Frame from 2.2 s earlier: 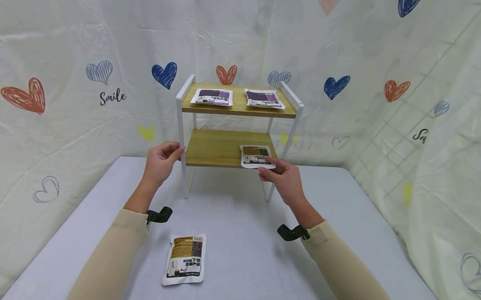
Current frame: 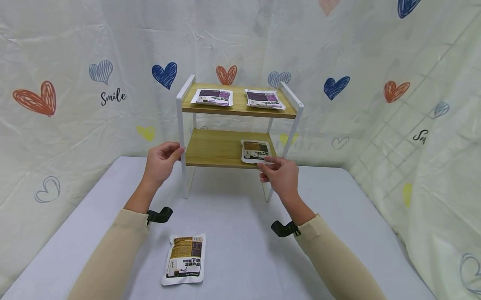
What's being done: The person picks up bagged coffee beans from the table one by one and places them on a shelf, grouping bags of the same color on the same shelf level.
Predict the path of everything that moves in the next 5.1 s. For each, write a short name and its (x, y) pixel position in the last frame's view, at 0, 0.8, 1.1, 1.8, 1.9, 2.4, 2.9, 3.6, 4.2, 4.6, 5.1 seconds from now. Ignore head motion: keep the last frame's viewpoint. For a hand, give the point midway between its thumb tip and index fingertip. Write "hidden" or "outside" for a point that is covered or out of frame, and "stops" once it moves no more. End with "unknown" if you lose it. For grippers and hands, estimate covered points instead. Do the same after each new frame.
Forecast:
right hand: (266, 162) (265, 164) (263, 166) (248, 187) (245, 191) (233, 209) (215, 232) (197, 250) (192, 251) (187, 252) (184, 254)

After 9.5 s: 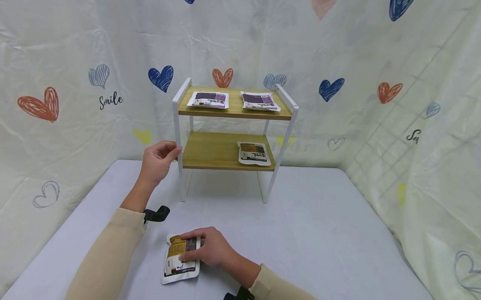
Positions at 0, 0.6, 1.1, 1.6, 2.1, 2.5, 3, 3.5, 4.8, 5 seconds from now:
white and brown coffee bag: (183, 257) (182, 256) (186, 249) (190, 239) (191, 228) (194, 222) (194, 215) (197, 204) (202, 184) (203, 182)
right hand: (185, 250) (186, 248) (189, 242) (193, 230) (196, 221) (198, 215) (200, 208) (204, 198) (212, 179) (213, 177)

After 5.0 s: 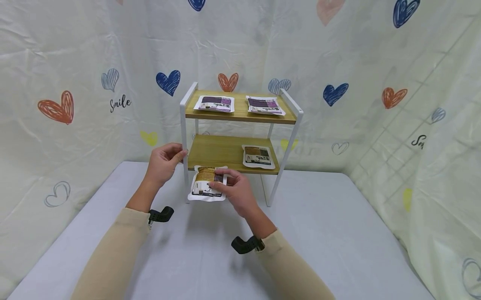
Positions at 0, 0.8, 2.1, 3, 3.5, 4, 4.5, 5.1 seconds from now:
white and brown coffee bag: (208, 183) (210, 175) (211, 170) (211, 162) (211, 160) (212, 159) stops
right hand: (217, 178) (218, 170) (218, 173) (219, 168) stops

